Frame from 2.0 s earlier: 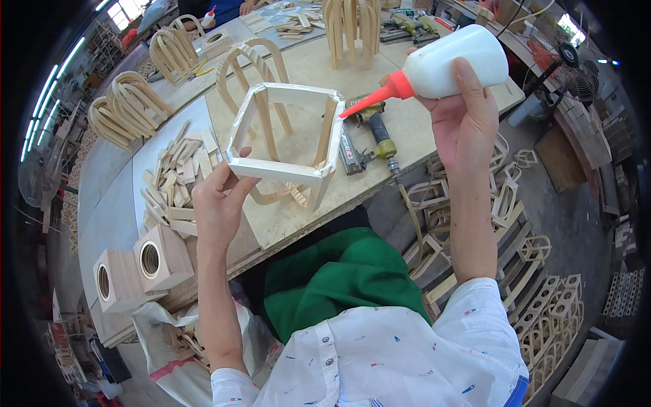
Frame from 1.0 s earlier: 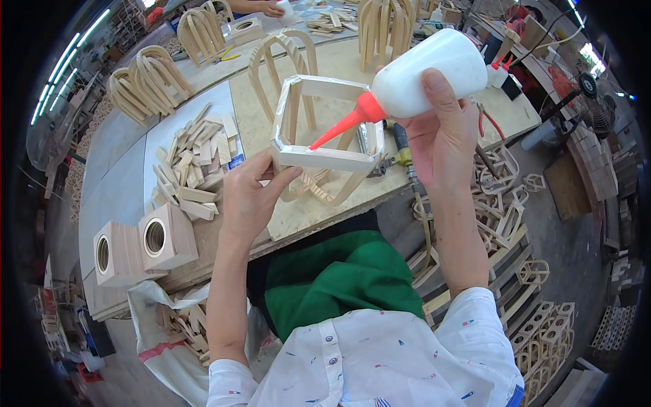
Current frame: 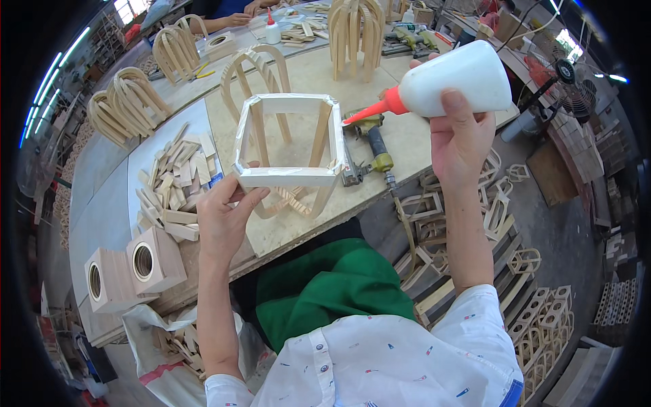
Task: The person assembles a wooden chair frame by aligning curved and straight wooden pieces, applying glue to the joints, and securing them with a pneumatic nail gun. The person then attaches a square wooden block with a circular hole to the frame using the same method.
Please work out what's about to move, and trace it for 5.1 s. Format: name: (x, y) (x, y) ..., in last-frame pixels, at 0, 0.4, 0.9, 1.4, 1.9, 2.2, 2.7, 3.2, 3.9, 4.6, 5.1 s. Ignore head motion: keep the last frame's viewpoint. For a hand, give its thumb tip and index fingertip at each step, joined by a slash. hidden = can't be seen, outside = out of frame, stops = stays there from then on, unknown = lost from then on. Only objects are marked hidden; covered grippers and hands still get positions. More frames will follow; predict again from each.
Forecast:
arched wooden frame with square rim: (289, 153) (292, 153) (282, 155) (273, 160) (276, 155) (289, 145) (281, 147) (277, 144) (282, 145) (267, 171) (269, 174)
white glue bottle with red nozzle: (448, 83) (433, 95) (449, 79) (409, 121) (415, 126) stops
square wooden plate with round hole: (142, 261) (142, 261) (142, 261) (142, 261) (142, 261) (142, 261) (142, 261) (144, 257) (136, 253) (252, 118) (259, 118)
left hand: (262, 191)/(254, 166) (264, 191)/(256, 167) (258, 195)/(249, 171) (248, 198)/(240, 175) (251, 196)/(242, 174) (263, 193)/(249, 180) (161, 246)/(146, 235) (158, 254)/(148, 245) (147, 252)/(138, 244) (243, 163)/(265, 137) (252, 172)/(271, 137)
right hand: (447, 87)/(452, 57) (389, 125)/(424, 63) (438, 82)/(456, 63) (398, 118)/(406, 110) (406, 134)/(414, 123) (358, 166)/(351, 138) (315, 154)/(312, 150) (310, 150)/(305, 147) (311, 155)/(307, 152) (289, 170)/(306, 167) (289, 171)/(297, 166)

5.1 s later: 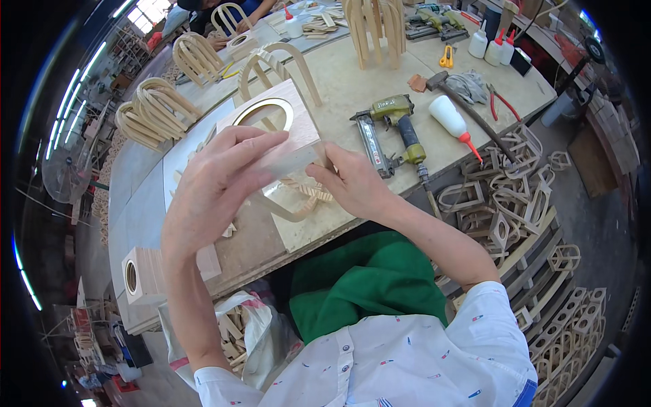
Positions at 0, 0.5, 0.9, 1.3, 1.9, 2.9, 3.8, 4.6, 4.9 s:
arched wooden frame with square rim: (288, 175) (292, 173) (294, 173) (301, 169) (299, 182) (306, 180) (282, 176) stops
square wooden plate with round hole: (263, 123) (266, 125) (267, 124) (262, 129) (251, 135) (257, 135) (254, 135) (245, 136) (243, 137)
yellow-green pneumatic nail gun: (390, 129) (390, 129) (390, 129) (390, 129) (397, 122) (377, 128) (379, 87) (378, 78) (380, 73)
left hand: (266, 176)/(282, 139) (287, 163)/(287, 134) (286, 164)/(290, 135) (290, 165)/(290, 138) (296, 151)/(297, 129) (305, 146)/(304, 125) (261, 190)/(227, 151) (250, 184)/(237, 149) (258, 183)/(251, 144)
right hand: (311, 169)/(320, 163) (302, 176)/(318, 169) (303, 176)/(320, 170) (332, 150)/(330, 135) (395, 128)/(400, 122) (356, 86)/(390, 86) (354, 77)/(369, 65) (365, 66)/(379, 52) (370, 65)/(393, 50)

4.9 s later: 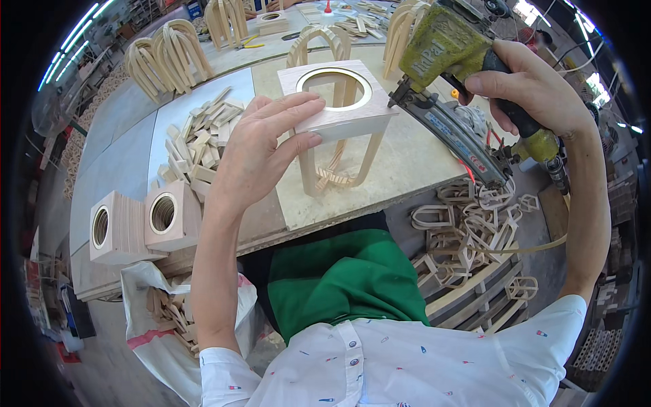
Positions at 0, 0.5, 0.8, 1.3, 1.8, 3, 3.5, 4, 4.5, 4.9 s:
arched wooden frame with square rim: (338, 140) (341, 144) (339, 146) (338, 148) (329, 142) (357, 149) (355, 146) (363, 140) (371, 146) (372, 150)
square wooden plate with round hole: (334, 90) (335, 90) (328, 88) (327, 89) (329, 97) (367, 100) (353, 97) (384, 92) (377, 98) (379, 101)
yellow-green pneumatic nail gun: (471, 90) (440, 84) (409, 81) (402, 80) (433, 86) (415, 81) (441, 84) (495, 98) (498, 103) (486, 98)
left hand: (313, 141)/(322, 102) (321, 143)/(326, 104) (320, 142)/(320, 103) (323, 145)/(314, 92) (298, 152)/(278, 89) (339, 139)/(325, 95) (345, 157)/(304, 100) (343, 111)/(335, 70) (341, 139)/(360, 101) (346, 142)/(362, 106)
right hand: (468, 82)/(473, 77) (436, 75)/(433, 69) (405, 80)/(404, 72) (398, 72)/(422, 92) (436, 96)/(436, 85) (422, 78)/(416, 68) (445, 93)/(442, 86) (500, 103)/(495, 94) (503, 109)/(499, 100) (495, 108)/(489, 102)

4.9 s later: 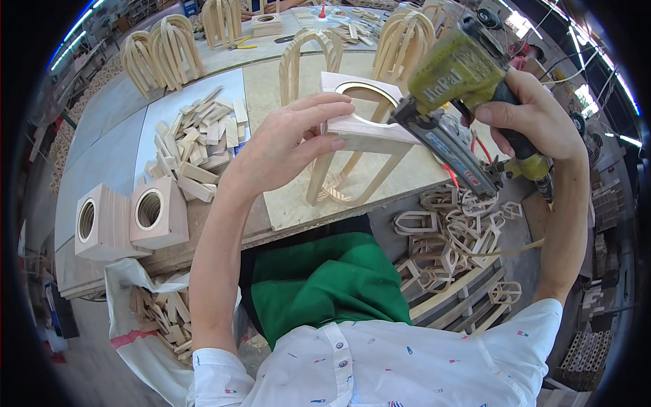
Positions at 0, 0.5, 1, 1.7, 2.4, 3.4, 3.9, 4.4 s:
arched wooden frame with square rim: (358, 151) (354, 153) (356, 147) (359, 151) (367, 133) (341, 152) (295, 184) (294, 194)
square wooden plate with round hole: (367, 104) (358, 102) (352, 98) (353, 98) (369, 82) (373, 104) (340, 146) (342, 183)
yellow-green pneumatic nail gun: (470, 102) (426, 92) (439, 89) (436, 97) (470, 125) (468, 160) (406, 150) (384, 159)
left hand: (334, 143)/(351, 108) (337, 146)/(338, 107) (349, 150)/(345, 108) (348, 151)/(347, 100) (347, 141)/(339, 97) (301, 177)/(301, 160) (243, 173)/(254, 175) (250, 165)/(257, 172)
right hand: (478, 112)/(473, 106) (436, 98)/(427, 84) (450, 96)/(442, 88) (448, 96)/(442, 80) (475, 126)/(477, 127) (469, 159)/(469, 165) (401, 157)/(403, 146) (431, 134)/(429, 127)

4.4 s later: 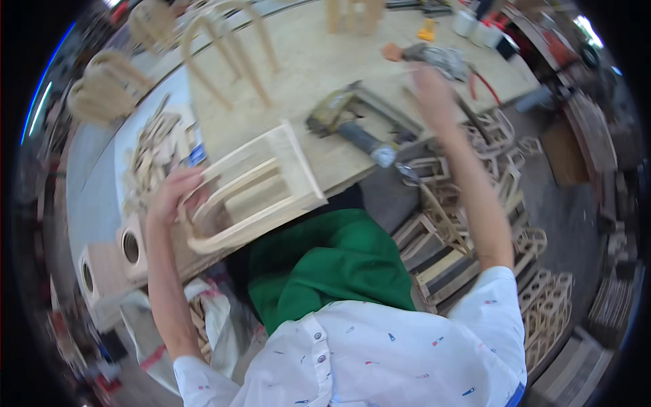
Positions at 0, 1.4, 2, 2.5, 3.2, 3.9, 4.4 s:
arched wooden frame with square rim: (254, 190) (260, 188) (260, 188) (261, 187) (260, 187) (218, 146) (201, 157)
square wooden plate with round hole: (307, 163) (320, 162) (320, 161) (319, 163) (309, 166) (210, 90) (176, 112)
yellow-green pneumatic nail gun: (356, 120) (356, 120) (356, 120) (356, 120) (356, 120) (356, 120) (363, 109)
hammer with dark handle: (448, 90) (328, 113) (324, 113) (312, 120) (472, 84) (463, 95) (457, 101)
left hand: (197, 177)/(209, 179) (287, 156)/(267, 147) (287, 157)/(265, 151) (286, 158)/(268, 151) (274, 144)/(280, 132) (186, 150)/(161, 113) (197, 178)/(154, 152)
right hand: (413, 77)/(409, 69) (347, 127)/(344, 122) (319, 132)/(319, 99) (314, 136)/(309, 105) (464, 82)/(467, 75) (415, 88)/(414, 72) (363, 119)/(368, 96)

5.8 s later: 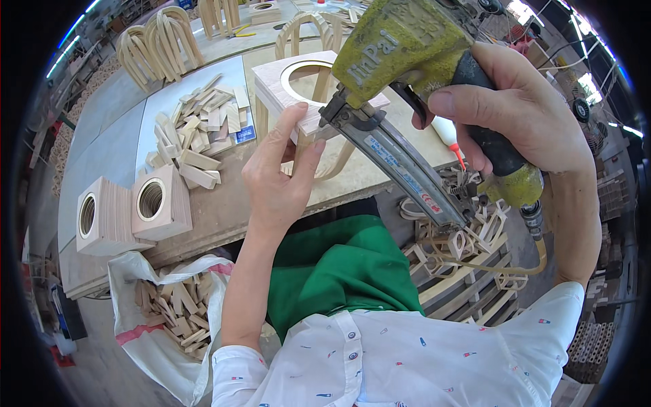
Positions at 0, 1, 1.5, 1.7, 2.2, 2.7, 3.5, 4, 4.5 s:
arched wooden frame with square rim: (313, 124) (309, 126) (337, 157) (416, 171) (461, 284) (445, 314) hidden hidden hidden
square wooden plate with round hole: (313, 83) (305, 90) (322, 100) (418, 104) (480, 262) (453, 309) hidden hidden hidden
yellow-green pneumatic nail gun: (427, 94) (389, 113) (363, 117) (424, 146) (424, 146) (424, 146) (424, 146) (358, 119) (354, 121)
left hand: (318, 146)/(302, 107) (296, 166)/(271, 113) (299, 183)/(261, 112) (395, 180)/(366, 90) (445, 234)/(455, 224) (337, 230)/(337, 230) (304, 227)/(298, 245) (244, 218)/(239, 210) (234, 122)/(226, 119)
right hand: (435, 100)/(424, 90) (393, 123)/(391, 112) (346, 126)/(348, 117) (451, 185)/(442, 173) (458, 291)/(452, 291) (453, 314)/(452, 317) (409, 251)/(405, 246) (364, 145)/(365, 123) (331, 172)/(329, 158)

